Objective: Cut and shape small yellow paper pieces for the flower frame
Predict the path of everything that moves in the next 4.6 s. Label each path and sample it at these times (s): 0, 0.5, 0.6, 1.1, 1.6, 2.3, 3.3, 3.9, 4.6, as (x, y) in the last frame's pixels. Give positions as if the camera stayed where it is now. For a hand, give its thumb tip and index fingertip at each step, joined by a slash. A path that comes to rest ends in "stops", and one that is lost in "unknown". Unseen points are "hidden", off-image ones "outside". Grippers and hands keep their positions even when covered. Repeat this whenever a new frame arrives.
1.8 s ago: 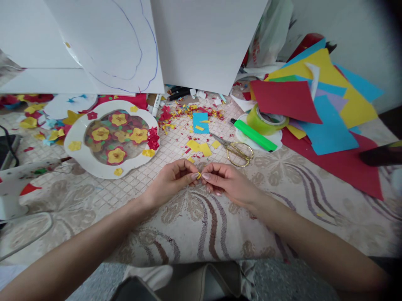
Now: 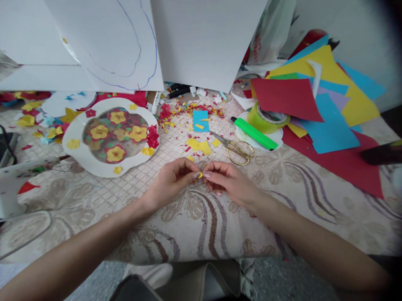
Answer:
tiny yellow paper flower: (200, 175) (200, 175) (200, 175) (200, 175) (200, 176) (201, 172) (145, 144) hidden hidden
left hand: (200, 175)/(198, 174) (201, 175)/(198, 175) (201, 176)/(198, 175) (201, 175)/(198, 175) (201, 175)/(198, 175) (199, 174)/(200, 176) (143, 143)/(134, 152) (165, 147)/(167, 149) (188, 165)/(191, 164)
right hand: (204, 175)/(205, 179) (203, 175)/(205, 179) (204, 175)/(206, 179) (204, 174)/(206, 179) (203, 175)/(205, 179) (206, 174)/(206, 175) (209, 166)/(210, 171) (213, 160)/(214, 165) (209, 166)/(207, 164)

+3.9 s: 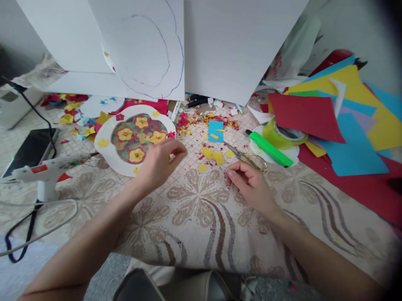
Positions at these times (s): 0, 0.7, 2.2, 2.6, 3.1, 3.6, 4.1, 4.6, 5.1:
small yellow paper piece: (202, 168) hidden (216, 182) (217, 179) (217, 181) (214, 180) (213, 183) stops
left hand: (183, 154)/(184, 155) (202, 173)/(205, 172) (210, 184)/(214, 185) (211, 185)/(218, 184) (214, 185)/(217, 185) (216, 186)/(209, 177) (217, 189)/(211, 183) (218, 191)/(211, 193) (218, 191)/(215, 191)
right hand: (228, 171)/(227, 176) (223, 177)/(220, 174) (224, 187)/(217, 182) (223, 182)/(218, 175) (223, 184)/(218, 173) (221, 184)/(218, 178) (219, 184)/(218, 188) stops

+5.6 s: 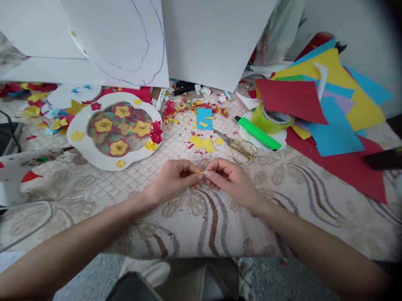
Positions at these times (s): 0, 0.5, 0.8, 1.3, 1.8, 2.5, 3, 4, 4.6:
left hand: (207, 178)/(203, 181) (206, 177)/(204, 178) (203, 175)/(202, 176) (204, 176)/(201, 178) (203, 175)/(197, 180) (206, 177)/(202, 177) (205, 176)/(199, 179) (201, 165)/(200, 179) (204, 176)/(200, 177)

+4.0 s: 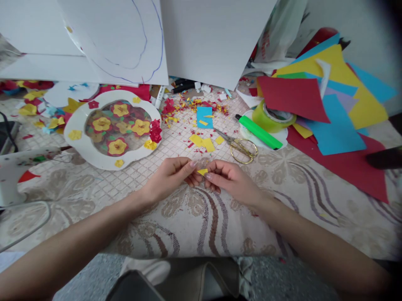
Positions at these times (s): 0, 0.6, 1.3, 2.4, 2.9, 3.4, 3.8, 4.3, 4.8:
left hand: (201, 164)/(200, 179) (204, 175)/(200, 177) (204, 177)/(200, 179) (203, 175)/(199, 179) (202, 173)/(197, 179) (200, 164)/(200, 179) (203, 171)/(200, 178) (202, 170)/(199, 179) (200, 164)/(200, 177)

